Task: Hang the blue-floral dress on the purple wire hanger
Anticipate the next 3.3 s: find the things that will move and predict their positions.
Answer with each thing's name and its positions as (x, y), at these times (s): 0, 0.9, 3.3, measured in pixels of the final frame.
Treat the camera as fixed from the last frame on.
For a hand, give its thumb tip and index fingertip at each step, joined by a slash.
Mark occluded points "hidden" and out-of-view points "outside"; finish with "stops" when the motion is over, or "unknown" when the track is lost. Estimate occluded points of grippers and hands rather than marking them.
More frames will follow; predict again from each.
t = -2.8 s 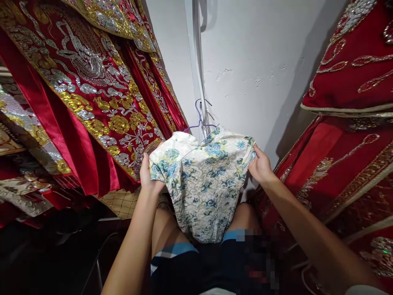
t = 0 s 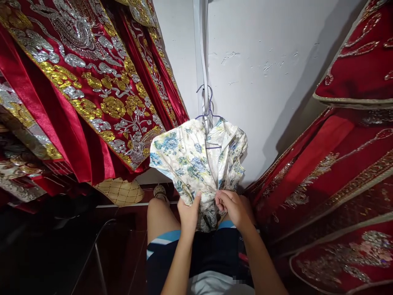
blue-floral dress: (201, 168) (206, 166) (217, 209)
left hand: (199, 192)/(192, 188) (211, 194)/(211, 200) (221, 184)/(223, 179)
right hand: (215, 189)/(217, 205) (217, 159)/(220, 164) (224, 190)/(209, 194)

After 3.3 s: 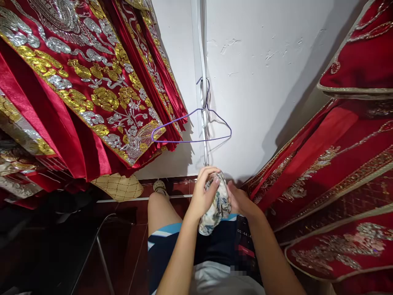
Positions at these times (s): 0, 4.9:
blue-floral dress: (215, 203) (196, 172)
left hand: (220, 178)/(222, 173) (184, 194)/(187, 186)
right hand: (222, 184)/(208, 189) (219, 186)/(217, 183)

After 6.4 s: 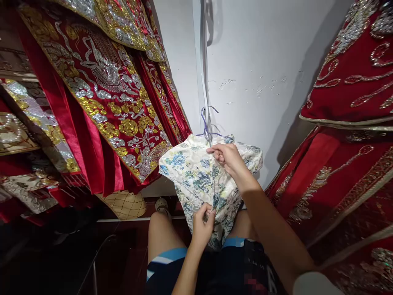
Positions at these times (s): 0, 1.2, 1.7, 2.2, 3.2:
blue-floral dress: (208, 182) (207, 173) (217, 186) (216, 224) (204, 194)
left hand: (215, 211)/(212, 218) (153, 147)/(155, 151) (185, 197)/(187, 191) (215, 187)/(215, 191) (171, 175)/(173, 182)
right hand: (213, 147)/(210, 152) (217, 178)/(214, 186) (227, 197)/(226, 205) (214, 201)/(214, 211) (219, 154)/(227, 161)

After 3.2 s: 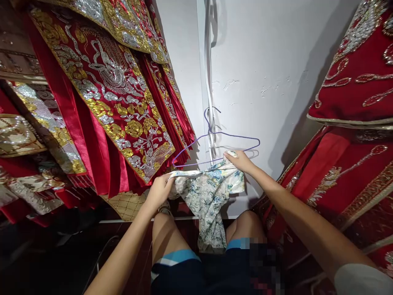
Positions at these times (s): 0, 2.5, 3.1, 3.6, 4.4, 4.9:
blue-floral dress: (209, 195) hidden (219, 187) (164, 229) (209, 180) (215, 184)
purple wire hanger: (214, 143) hidden (180, 151) (175, 198) (206, 133) (210, 147)

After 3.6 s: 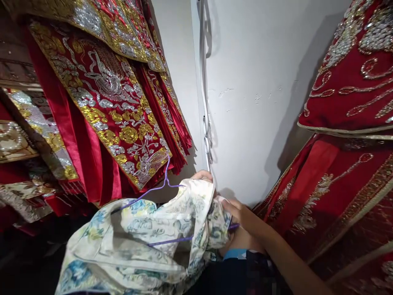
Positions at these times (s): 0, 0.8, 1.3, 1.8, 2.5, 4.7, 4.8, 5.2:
blue-floral dress: (157, 238) (204, 185) (211, 189) (208, 187) (204, 185) (218, 184) (221, 182) (228, 208)
purple wire hanger: (167, 205) (200, 139) (205, 153) stops
right hand: (217, 197)/(211, 205) (250, 147)/(248, 152) (251, 186)/(263, 179) (207, 212)/(207, 226) (213, 213)/(214, 224) (215, 197)/(220, 206) (220, 202)/(225, 211) (226, 211)/(228, 208)

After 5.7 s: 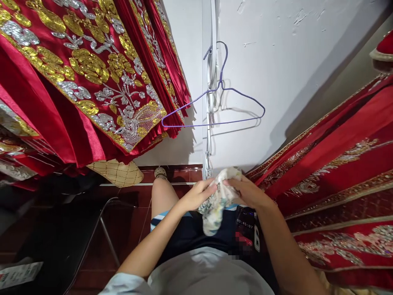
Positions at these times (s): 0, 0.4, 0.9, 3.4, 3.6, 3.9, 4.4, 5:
blue-floral dress: (218, 198) (211, 174) (196, 159) hidden hidden hidden (201, 159) (203, 154)
left hand: (219, 186)/(221, 191) (176, 173)/(180, 171) (162, 139)/(169, 133) unknown
right hand: (222, 182)/(222, 178) (227, 150)/(227, 140) (224, 127)/(228, 131) (237, 219)/(221, 191) (246, 201)/(231, 187) (244, 184)/(232, 181) (214, 169)/(212, 170) (220, 174)/(225, 186)

